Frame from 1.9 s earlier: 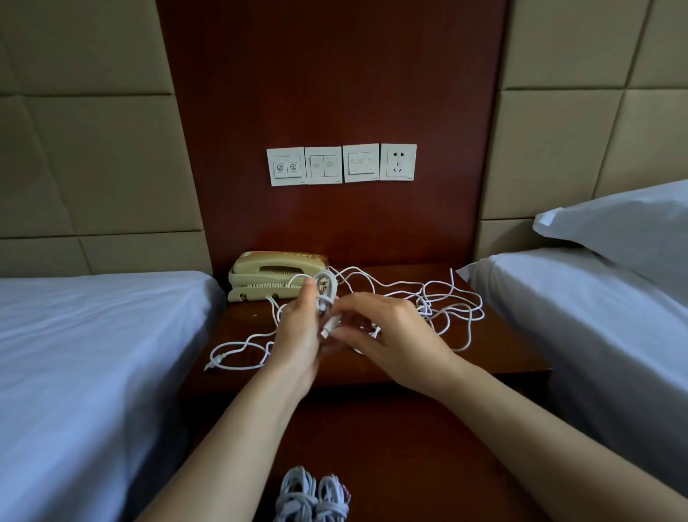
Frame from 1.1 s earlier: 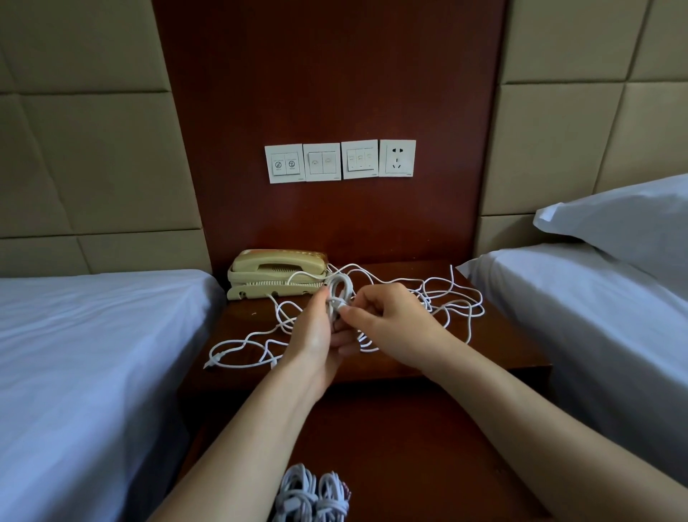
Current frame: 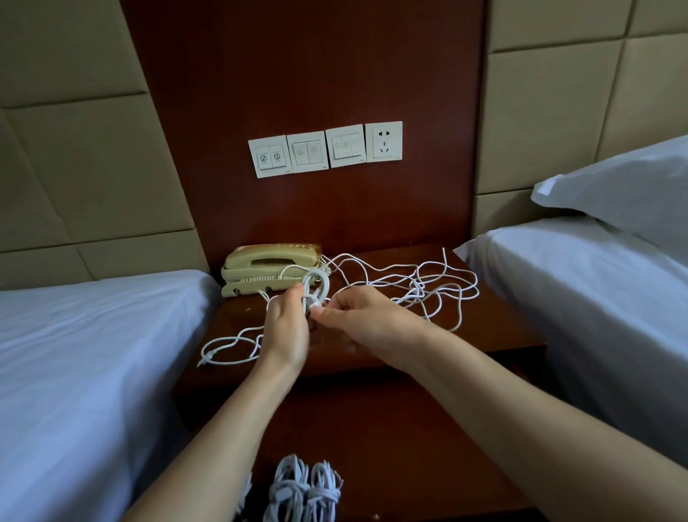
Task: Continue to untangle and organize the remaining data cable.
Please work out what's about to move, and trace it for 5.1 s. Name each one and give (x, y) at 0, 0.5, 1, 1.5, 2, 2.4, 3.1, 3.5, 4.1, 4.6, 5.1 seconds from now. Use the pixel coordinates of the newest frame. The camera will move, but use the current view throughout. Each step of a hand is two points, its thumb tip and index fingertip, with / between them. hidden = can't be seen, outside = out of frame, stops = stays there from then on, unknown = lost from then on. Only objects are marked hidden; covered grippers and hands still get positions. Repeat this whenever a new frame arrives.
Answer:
coiled white data cable: (314, 297) (321, 281) (327, 281) (329, 284) (335, 292) (338, 283) (324, 289) (319, 288) (322, 297) (329, 321) (326, 304)
left hand: (297, 279)/(317, 295) (306, 271)/(339, 284) (315, 267)/(343, 276) (318, 274)/(352, 280) (324, 282)/(347, 286) (323, 273)/(357, 276) (315, 279)/(345, 283) (320, 281)/(342, 288) (316, 286)/(338, 292) (328, 307)/(342, 317) (318, 290)/(339, 304)
right hand: (306, 307)/(322, 326) (321, 290)/(332, 305) (340, 278)/(337, 308) (331, 292)/(341, 303) (337, 290)/(348, 301) (342, 285)/(352, 299) (330, 309)/(332, 304) (319, 305)/(328, 308) (320, 319)/(319, 287) (325, 326)/(329, 313) (325, 312)/(329, 306)

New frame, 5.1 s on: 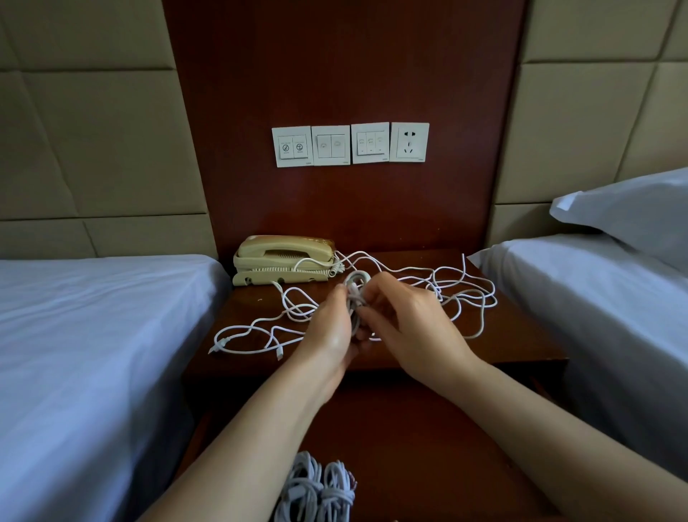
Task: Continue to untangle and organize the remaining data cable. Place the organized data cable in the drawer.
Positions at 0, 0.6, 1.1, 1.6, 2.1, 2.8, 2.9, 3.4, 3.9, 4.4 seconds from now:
coiled white data cable: (356, 299) (356, 302) (374, 331) (373, 380) (371, 455) (371, 495) (371, 500) (367, 483) stops
left hand: (347, 285)/(371, 300) (344, 283)/(364, 299) (373, 321)/(384, 326) (373, 390)/(373, 380) (376, 467)/(371, 450) (378, 497)/(364, 457) (378, 502)/(365, 457) (348, 400)/(345, 393) (326, 334)/(311, 316) (306, 323)/(315, 318)
right hand: (357, 307)/(362, 301) (368, 291)/(362, 294) (368, 304)/(372, 328) (380, 365)/(377, 364) (370, 433)/(371, 434) (373, 476)/(373, 482) (372, 481)/(370, 484) (378, 372)/(374, 377) (356, 341)/(348, 309) (365, 336)/(362, 306)

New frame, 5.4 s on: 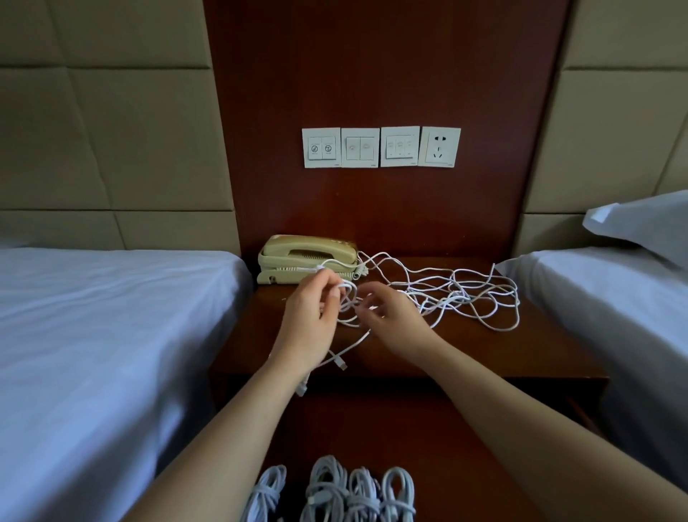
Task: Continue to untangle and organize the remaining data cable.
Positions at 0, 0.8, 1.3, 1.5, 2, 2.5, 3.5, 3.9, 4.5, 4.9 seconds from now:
thick white data cable: (360, 301) (356, 315) (325, 327) (330, 310) (346, 231) (331, 252) (405, 267) (392, 321) (383, 297) (393, 290)
thin white data cable: (337, 323) (294, 341) (264, 325) (250, 306) (254, 310) (293, 335) stops
left hand: (334, 286)/(344, 291) (298, 349)/(283, 343) (276, 326)/(275, 335) (274, 310)/(274, 321) (279, 316)/(277, 330) (313, 292)/(304, 288) (418, 300)/(396, 333) (373, 258)/(374, 290) (369, 283)/(384, 316) (393, 269)/(401, 316)
right hand: (355, 304)/(351, 291) (360, 310)/(356, 306) (319, 320)/(325, 311) (330, 291)/(338, 288) (355, 234)/(357, 248) (348, 260)/(352, 272) (429, 257)/(431, 275) (379, 329)/(400, 347) (389, 293)/(394, 304) (392, 273)/(403, 291)

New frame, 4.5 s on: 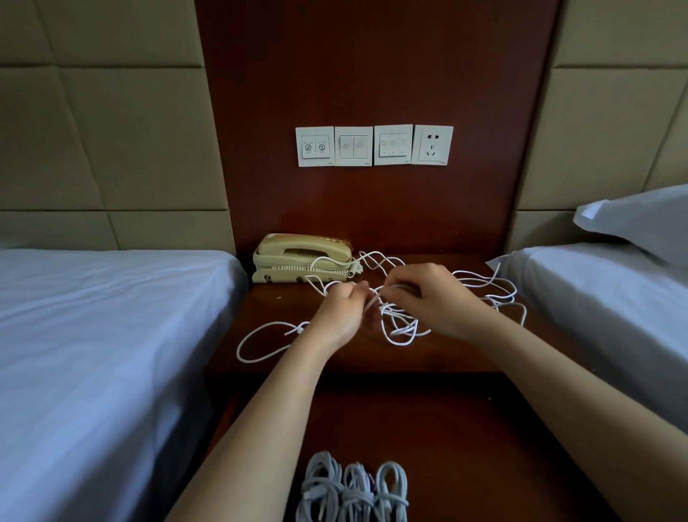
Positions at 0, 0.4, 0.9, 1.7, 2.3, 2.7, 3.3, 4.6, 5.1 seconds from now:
thick white data cable: (376, 295) (386, 288) (383, 276) (381, 199) (408, 241) (404, 277) (376, 295) (400, 308) (396, 301)
left hand: (362, 281)/(376, 313) (386, 267)/(393, 313) (356, 263)/(354, 289) (295, 275)/(303, 283) (327, 277)/(338, 299) (355, 292)/(353, 312) (361, 278)/(361, 312) (408, 269)/(413, 330) (400, 289)/(392, 319)
right hand: (381, 291)/(386, 302) (385, 272)/(395, 289) (405, 285)/(407, 285) (453, 227)/(454, 236) (468, 294)/(466, 294) (442, 287)/(454, 243) (400, 300)/(417, 324) (398, 275)/(416, 301) (405, 290)/(430, 322)

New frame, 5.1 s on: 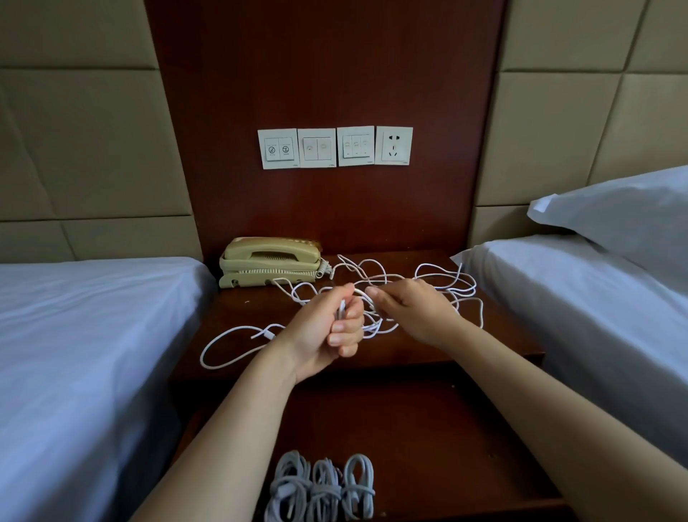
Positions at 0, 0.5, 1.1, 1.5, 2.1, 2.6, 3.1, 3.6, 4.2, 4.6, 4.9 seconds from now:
thick white data cable: (356, 298) (335, 295) (324, 322) (332, 322) (354, 329) (351, 301) (347, 306) (336, 317) (323, 313) (354, 327) (367, 326)
left hand: (358, 286)/(349, 316) (328, 276)/(325, 302) (309, 275)/(333, 293) (325, 279)/(346, 304) (359, 273)/(371, 323) (353, 285)/(339, 308) (365, 288)/(345, 316) (326, 269)/(332, 286) (305, 269)/(328, 286) (345, 269)/(384, 326) (381, 289)/(375, 337)
right hand: (365, 287)/(390, 317) (366, 307)/(391, 331) (329, 343)/(348, 349) (347, 323)/(352, 337) (349, 302)/(367, 313) (371, 289)/(400, 314) (362, 273)/(385, 293) (343, 315)/(349, 316) (338, 326)/(343, 330) (345, 318)/(365, 305) (365, 285)/(377, 286)

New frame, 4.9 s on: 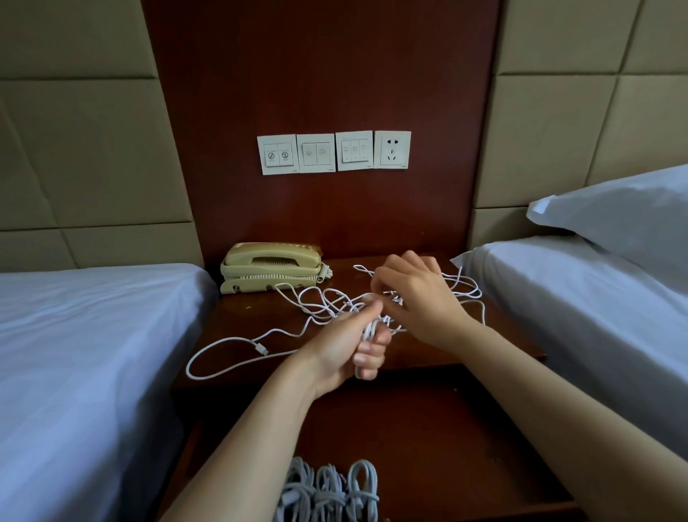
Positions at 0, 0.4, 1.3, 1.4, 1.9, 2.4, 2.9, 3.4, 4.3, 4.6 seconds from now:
thick white data cable: (369, 332) (352, 312) (307, 307) (309, 311) (308, 303) (341, 310) (333, 313) (335, 331) (374, 349) (373, 340)
left hand: (382, 295)/(377, 342) (357, 287)/(354, 328) (305, 282)/(306, 318) (309, 284)/(311, 320) (313, 282)/(313, 316) (350, 285)/(344, 328) (329, 276)/(339, 304) (329, 283)/(350, 327) (372, 303)/(380, 329) (349, 286)/(374, 322)
right hand: (366, 290)/(377, 291) (394, 280)/(395, 279) (428, 280)/(429, 271) (434, 277)/(434, 270) (436, 295)/(436, 292) (397, 283)/(388, 275) (372, 329)/(385, 352) (337, 334)/(350, 342) (361, 311)/(396, 334) (358, 301)/(374, 326)

